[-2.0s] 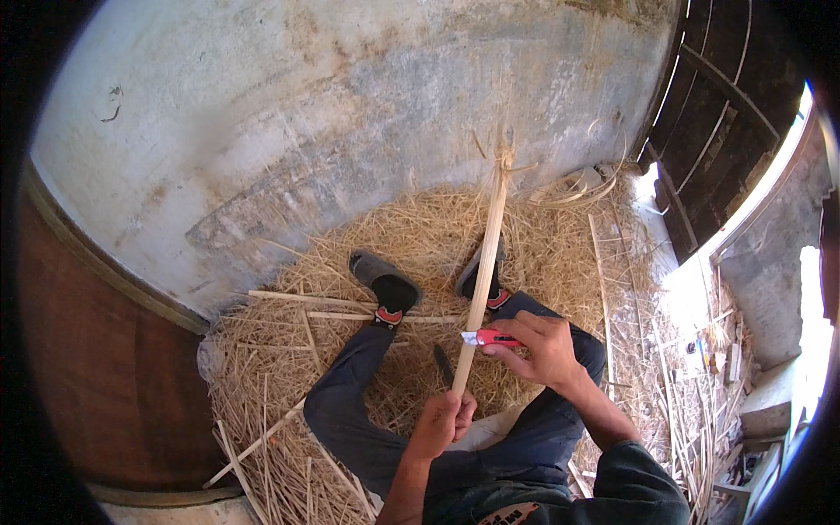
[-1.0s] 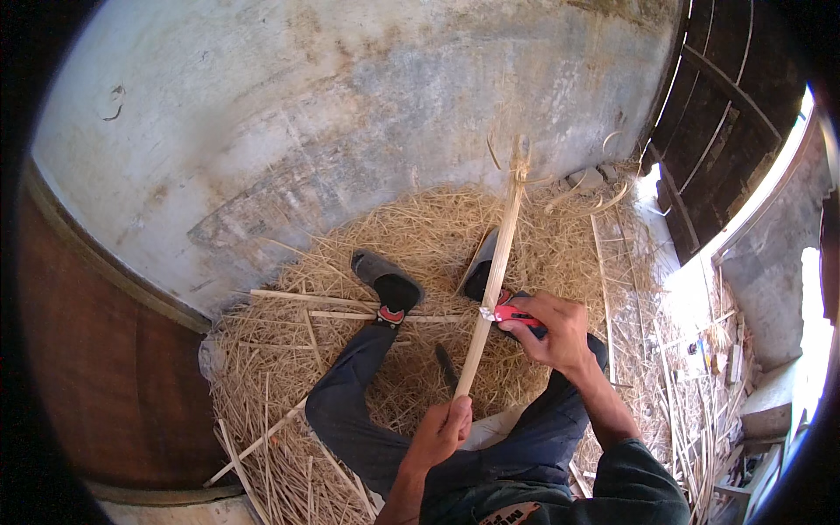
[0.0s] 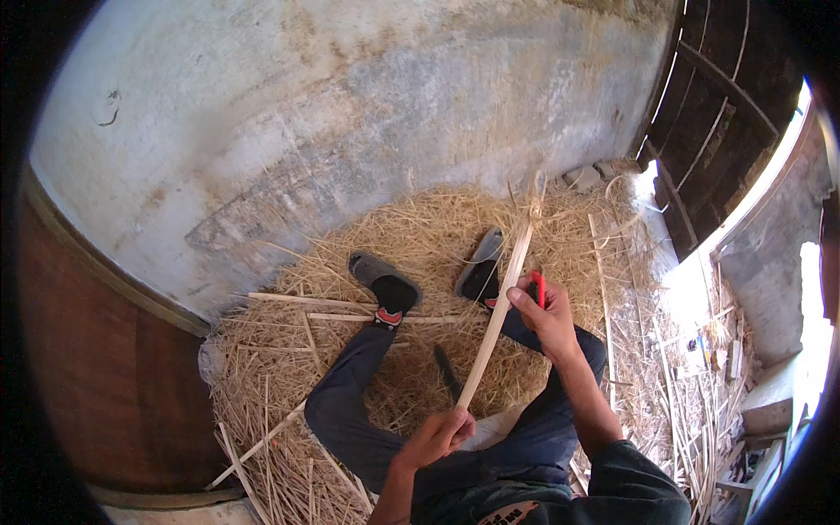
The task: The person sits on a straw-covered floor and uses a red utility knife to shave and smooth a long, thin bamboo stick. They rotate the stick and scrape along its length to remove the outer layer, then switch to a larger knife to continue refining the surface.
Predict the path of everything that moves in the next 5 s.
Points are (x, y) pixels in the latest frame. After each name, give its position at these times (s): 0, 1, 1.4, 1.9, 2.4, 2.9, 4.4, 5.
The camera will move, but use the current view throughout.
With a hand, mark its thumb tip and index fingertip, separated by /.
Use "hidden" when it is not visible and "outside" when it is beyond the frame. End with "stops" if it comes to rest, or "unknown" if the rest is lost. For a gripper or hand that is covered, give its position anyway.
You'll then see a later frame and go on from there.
long bamboo stick: (507, 291) (506, 259) (510, 264) (501, 289) (497, 311) (429, 303) (406, 242) (405, 272)
red utility knife: (535, 289) (500, 327) (534, 310) (534, 272) (531, 259) (493, 361) (499, 396) (499, 396)
large black knife: (449, 375) (449, 375) (449, 375) (449, 375) (449, 375) (449, 375) (446, 386) (365, 349)
left hand: (460, 412)/(471, 429) (479, 357)/(481, 358) (476, 364)/(480, 371) (473, 379)/(477, 385) (466, 393)/(471, 403) (426, 372)/(441, 380) (413, 324)/(434, 318) (403, 345)/(417, 340)
right hand: (512, 292)/(509, 297) (492, 357)/(494, 333) (504, 331)/(509, 313) (523, 280)/(526, 268) (535, 263)/(527, 270) (491, 366)/(499, 362) (454, 406)/(468, 404) (493, 378)/(498, 363)

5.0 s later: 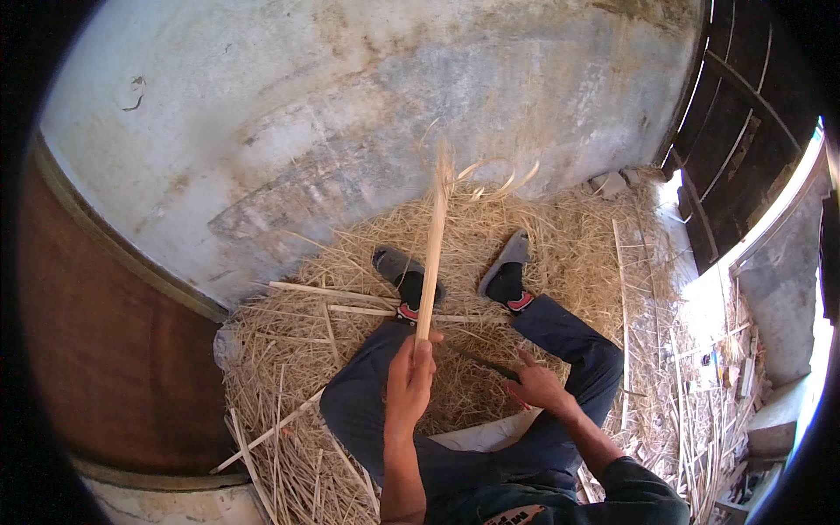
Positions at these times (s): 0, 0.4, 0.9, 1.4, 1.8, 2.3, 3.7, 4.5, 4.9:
long bamboo stick: (432, 269) (430, 283) (467, 305) (463, 307) (469, 306) (468, 294) (485, 308) (482, 313) (493, 309)
large black knife: (491, 366) (543, 307) (475, 302) (475, 281) (467, 306) (461, 322) (506, 237) (496, 254) (444, 364)
left hand: (426, 342)/(439, 338) (425, 352)/(444, 359) (455, 362)/(468, 369) (454, 364)/(468, 370) (460, 364)/(472, 370) (458, 363)/(470, 372) (460, 386)/(466, 401) (454, 403)/(456, 419) (462, 400)/(464, 416)
right hand: (510, 380)/(516, 365) (554, 336)/(569, 332) (511, 325)/(525, 307) (505, 327)/(512, 298) (509, 337)/(522, 285) (496, 348)/(516, 293) (537, 268)/(546, 270) (536, 274)/(542, 277) (500, 349)/(511, 331)

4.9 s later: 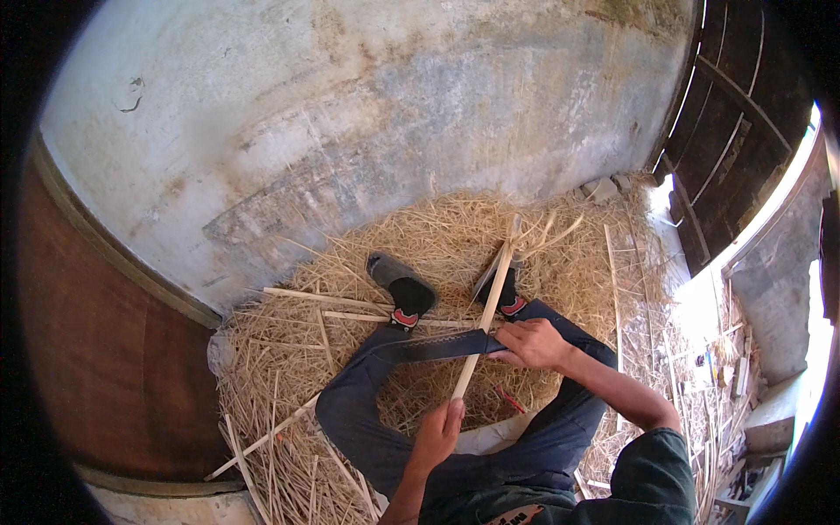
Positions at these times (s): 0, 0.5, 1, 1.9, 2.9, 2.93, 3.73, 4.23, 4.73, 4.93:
long bamboo stick: (488, 312) (485, 309) (480, 312) (474, 319) (470, 318) (469, 317) (473, 318) stops
large black knife: (453, 346) (460, 324) (452, 336) (490, 247) (495, 237) (495, 236) (508, 200) (523, 197) (514, 200) (516, 198)
left hand: (458, 402)/(461, 419) (455, 400)/(458, 422) (450, 403)/(455, 420) (442, 408)/(445, 423) (436, 408)/(442, 427) (437, 409)/(442, 427) (445, 407)/(438, 413) (446, 411)/(444, 418) stops
right hand: (496, 352)/(506, 335) (501, 346)/(514, 330) (498, 335)/(508, 319) (522, 281)/(537, 275) (527, 273)/(534, 282) (528, 272)/(532, 286) (508, 250)/(525, 229) (511, 245)/(517, 244) (513, 251)/(523, 255) (517, 251)/(527, 257)

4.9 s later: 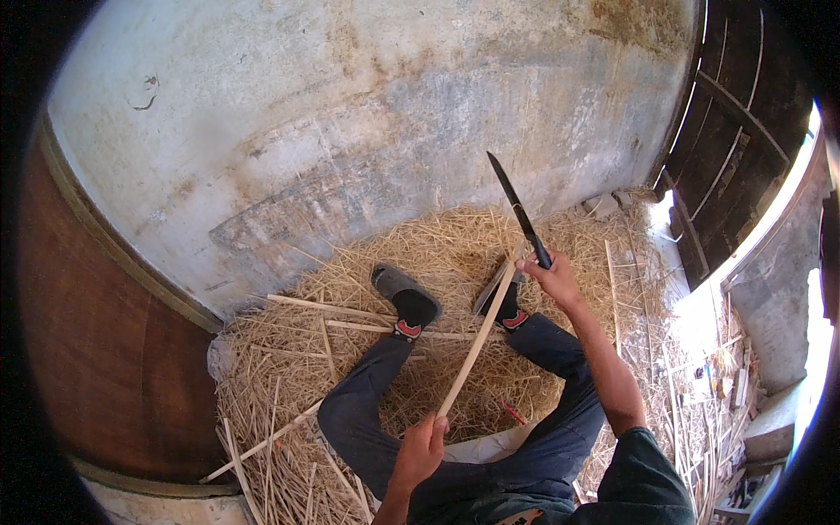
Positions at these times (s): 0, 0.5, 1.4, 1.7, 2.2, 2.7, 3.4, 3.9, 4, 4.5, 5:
long bamboo stick: (483, 331) (455, 326) (468, 330) (476, 337) (473, 339) (446, 348) (432, 327) (433, 315) (439, 316) stops
large black knife: (520, 213) (530, 231) (486, 291) (500, 271) (512, 305) (513, 287) (510, 335) (488, 342) (485, 331) (473, 350) (461, 344)
left hand: (443, 420)/(443, 429) (427, 410)/(439, 413) (432, 404)/(426, 415) (442, 409)/(435, 408) (439, 409)/(431, 410) (403, 397)/(396, 388) (420, 318)/(416, 317) (420, 305)/(419, 297) (426, 304)/(423, 298) (433, 299)/(429, 300) (432, 296)/(422, 305)
right hand: (520, 264)/(529, 271) (554, 275)/(553, 271) (510, 326)/(524, 321) (532, 300)/(544, 293) (517, 321)/(521, 322) (533, 309)/(528, 323) (517, 360)/(514, 373) (494, 364)/(489, 374) (487, 356)/(482, 364) (476, 367)/(476, 376) (462, 355)/(462, 365)

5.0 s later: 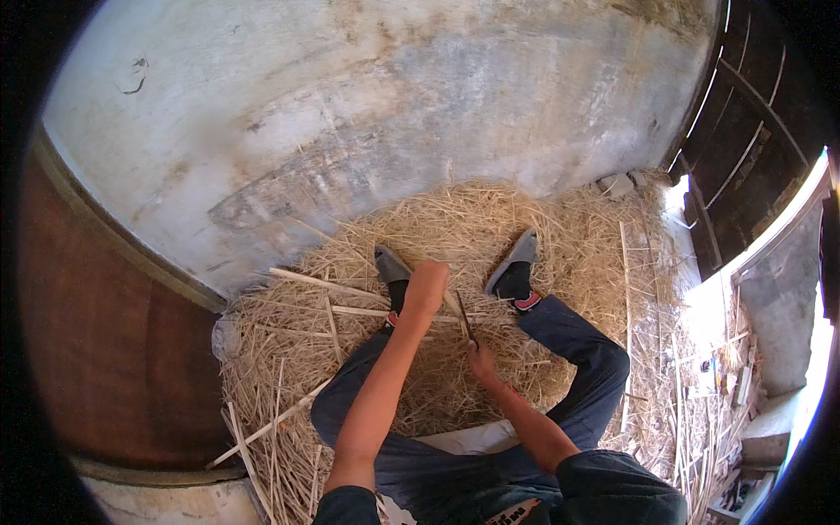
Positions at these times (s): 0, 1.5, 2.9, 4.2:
long bamboo stick: (449, 301) (448, 305) (437, 308) (464, 313)
left hand: (440, 277)/(430, 287) (440, 284)/(435, 290) (429, 301)/(421, 301) (452, 293)/(452, 291)
right hand: (469, 337)/(469, 347) (472, 338)/(482, 358) (478, 337)/(494, 347) (486, 335)/(484, 345)

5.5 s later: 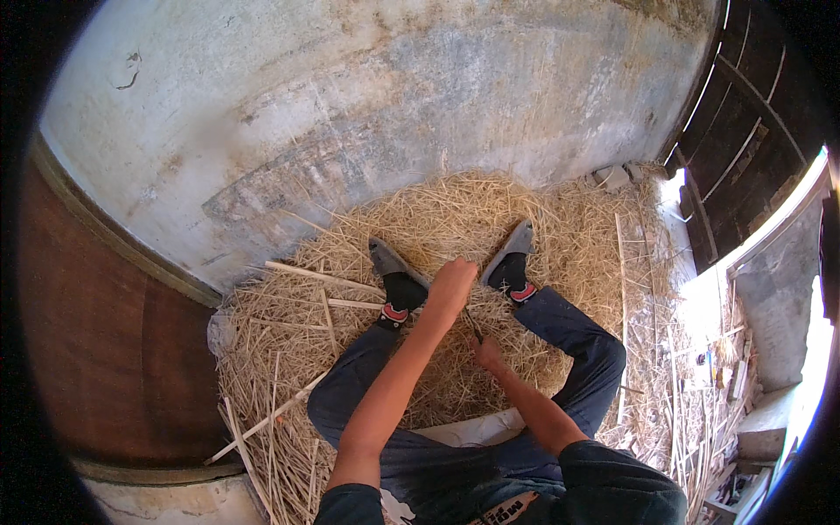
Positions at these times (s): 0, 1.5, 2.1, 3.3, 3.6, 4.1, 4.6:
long bamboo stick: (463, 304) (442, 297) (455, 299) (450, 302) (430, 298) (431, 310) (428, 307)
large black knife: (475, 328) (479, 294) hidden (480, 316) (483, 264) (466, 320) (481, 318)
left hand: (458, 283)/(462, 279) (421, 252)/(424, 281) (442, 249)/(444, 276) (429, 248)/(431, 278) (402, 261)/(409, 288) (402, 274)/(405, 301) (404, 263)/(406, 293)
right hand: (472, 338)/(477, 346) (478, 321)/(475, 336) (483, 321)/(481, 324) (484, 329)/(482, 340) (478, 307)/(473, 316) (470, 338)/(472, 351) (484, 342)/(484, 356)

